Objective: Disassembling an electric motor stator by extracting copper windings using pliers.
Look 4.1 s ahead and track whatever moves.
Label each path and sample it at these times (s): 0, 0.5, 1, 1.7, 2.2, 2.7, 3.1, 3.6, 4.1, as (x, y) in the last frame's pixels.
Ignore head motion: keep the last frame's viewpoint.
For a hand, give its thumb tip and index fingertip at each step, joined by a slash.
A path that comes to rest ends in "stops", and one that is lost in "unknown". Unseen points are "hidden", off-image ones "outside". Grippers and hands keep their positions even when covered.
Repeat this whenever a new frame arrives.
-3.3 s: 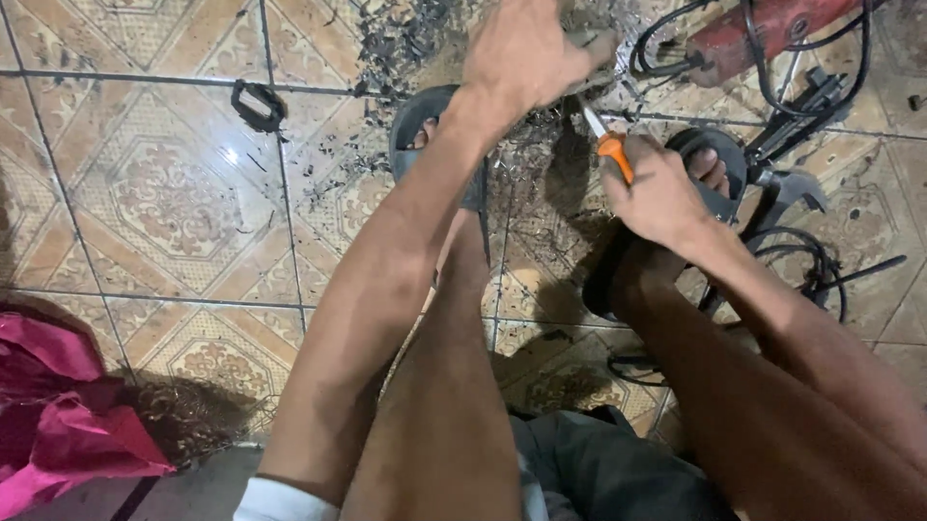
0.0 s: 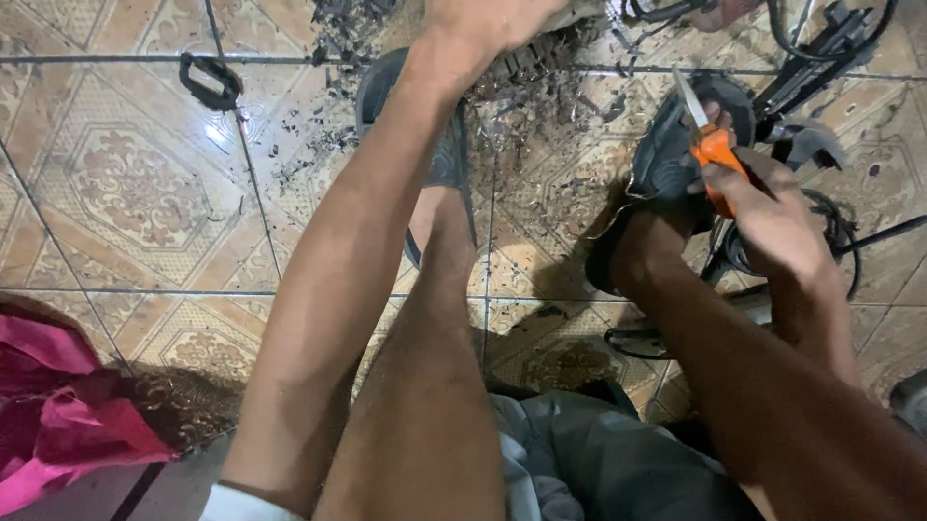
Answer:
orange-handled needle-nose pliers: (711, 145) (728, 132) (812, 123) (711, 141) (579, 112) (562, 97) (555, 86) (562, 84) (554, 77)
right hand: (712, 176)/(704, 168) (740, 159)/(718, 144) (811, 152)/(795, 116) (743, 179)/(691, 156) (582, 148)/(584, 152) (564, 141)/(554, 117) (550, 135)/(555, 114) (571, 117)/(553, 99) (554, 127)/(569, 88)

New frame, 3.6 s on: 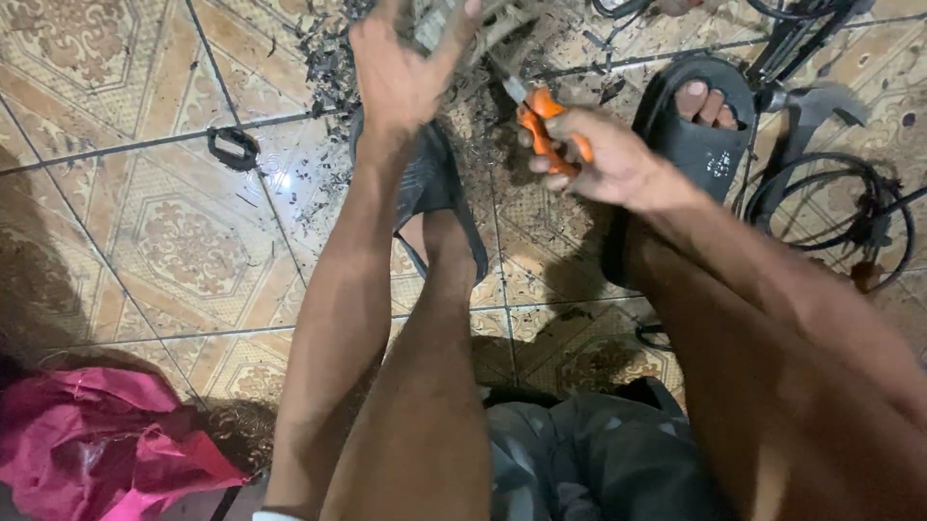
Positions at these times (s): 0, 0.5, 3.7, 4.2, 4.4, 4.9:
orange-handled needle-nose pliers: (537, 109) (535, 99) (525, 90) (667, 163) (671, 209) (690, 131)
gray metal motor stator: (475, 29) (451, 26) hidden hidden (456, 41) (440, 26)
left hand: (471, 17)/outside (451, 16)/outside unknown
right hand: (550, 138)/(531, 123) (542, 146)/(551, 108) (527, 116)/(513, 115) (670, 203)/(680, 197) (700, 245)/(709, 240) (696, 175)/(721, 193)

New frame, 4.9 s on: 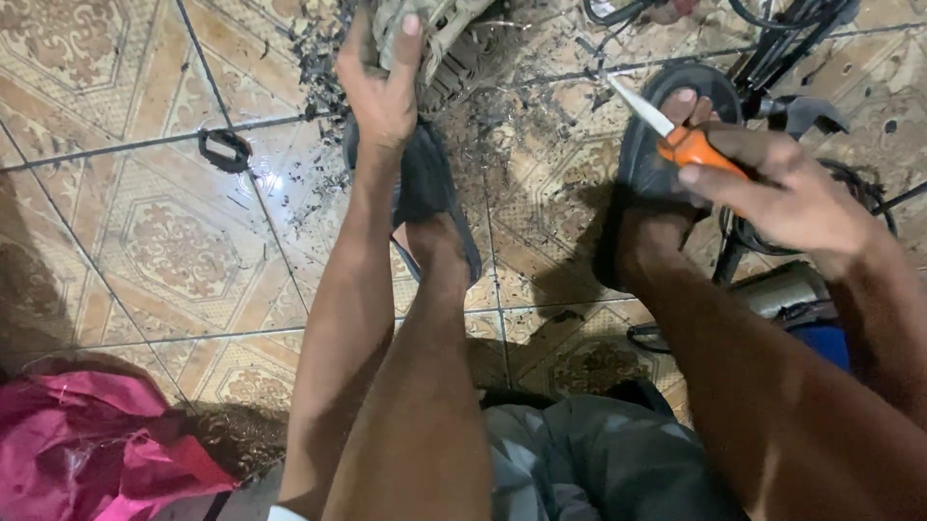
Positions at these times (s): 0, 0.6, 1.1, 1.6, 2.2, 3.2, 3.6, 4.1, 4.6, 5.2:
orange-handled needle-nose pliers: (681, 143) (620, 149) (586, 141) (599, 164) (548, 166) (527, 137) (511, 101) (526, 85) (494, 103) (523, 150)
gray metal motor stator: (437, 43) (453, 25) (461, 33) (441, 35) (455, 25) (445, 4) (443, 4) outside (438, 8) (459, 25)
left hand: (413, 29)/(397, 3) outside (432, 6)/outside (383, 71)/(361, 63) outside/(439, 24) outside outside outside outside outside
right hand: (687, 185)/(711, 203) (634, 175)/(628, 162) (596, 167)/(586, 158) (601, 179)/(593, 170) (556, 193)/(552, 181) (532, 136)/(528, 160) (522, 129)/(513, 126) (539, 131)/(549, 90) (503, 96)/(489, 104) (536, 182)/(529, 161)

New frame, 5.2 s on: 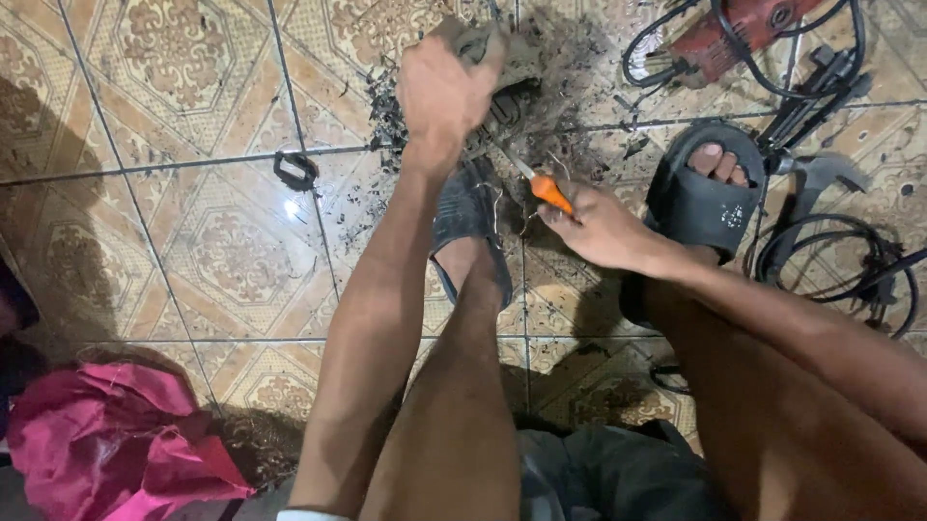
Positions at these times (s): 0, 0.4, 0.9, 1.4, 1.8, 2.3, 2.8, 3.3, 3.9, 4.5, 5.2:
orange-handled needle-nose pliers: (543, 185) (581, 262) (586, 253) (569, 248) (581, 248) (573, 179) (562, 169) (549, 143) (549, 191) (545, 198) (546, 207)
gray metal motor stator: (497, 75) (484, 84) (497, 107) (528, 95) (506, 89) (510, 78) (508, 79) (511, 81) (514, 83) (517, 67) (519, 80)
left hand: (501, 33)/(463, 27) (483, 34)/(449, 34) (481, 99)/(472, 106) (571, 107)/(531, 47) (538, 60)/(493, 26) (516, 76)/(485, 35) (519, 72)/(485, 22) (525, 73)/(493, 35) (523, 74)/(493, 42) (548, 63)/(514, 37) (539, 48)/(508, 72)
right hand: (554, 214)/(548, 195) (606, 298)/(585, 254) (608, 290)/(604, 258) (579, 269)/(569, 255) (608, 273)/(588, 252) (591, 188)/(562, 193) (577, 168)/(560, 175) (554, 156)/(541, 159) (558, 215)/(558, 212) (557, 224)/(544, 203) (572, 241)/(557, 229)

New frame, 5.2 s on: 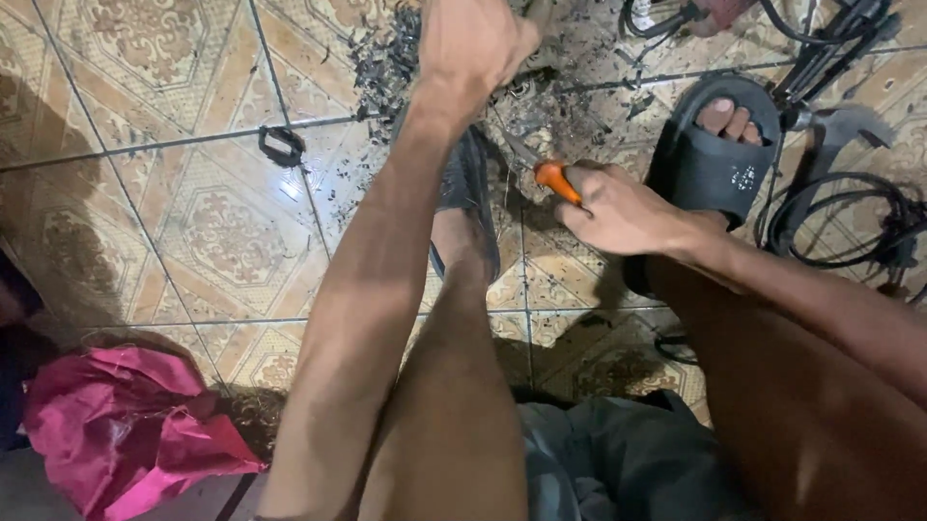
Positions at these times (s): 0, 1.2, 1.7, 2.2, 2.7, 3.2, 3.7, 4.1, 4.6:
orange-handled needle-nose pliers: (547, 172) (528, 120) (544, 179) (546, 189) (573, 148) (529, 133) (545, 124) (557, 132) (565, 142)
gray metal motor stator: (516, 29) (515, 31) (504, 26) (514, 27) (507, 33) (498, 32) (488, 36) (478, 57) (483, 63)
left hand: outside/(503, 21) outside (523, 1)/(500, 1) outside (520, 5)/(485, 15) (524, 6)/(494, 39) outside/(471, 12) (486, 27)/outside (491, 30)/outside
right hand: (575, 208)/(559, 196) (536, 125)/(526, 142) (570, 213)/(576, 212) (562, 218)/(572, 231) (588, 160)/(566, 170) (544, 141)/(533, 157) (552, 139)/(541, 149) (573, 141)/(547, 145) (584, 144)/(552, 142)

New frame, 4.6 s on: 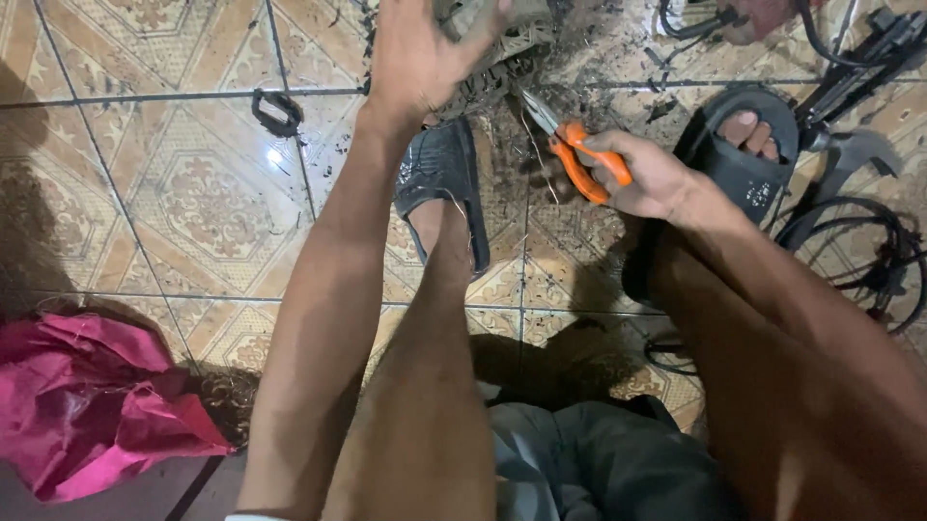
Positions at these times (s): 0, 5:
orange-handled needle-nose pliers: (569, 140) (530, 97)
left hand: (505, 14)/outside (524, 13)/(481, 8)
right hand: (589, 145)/(554, 139) (534, 131)/(557, 149)

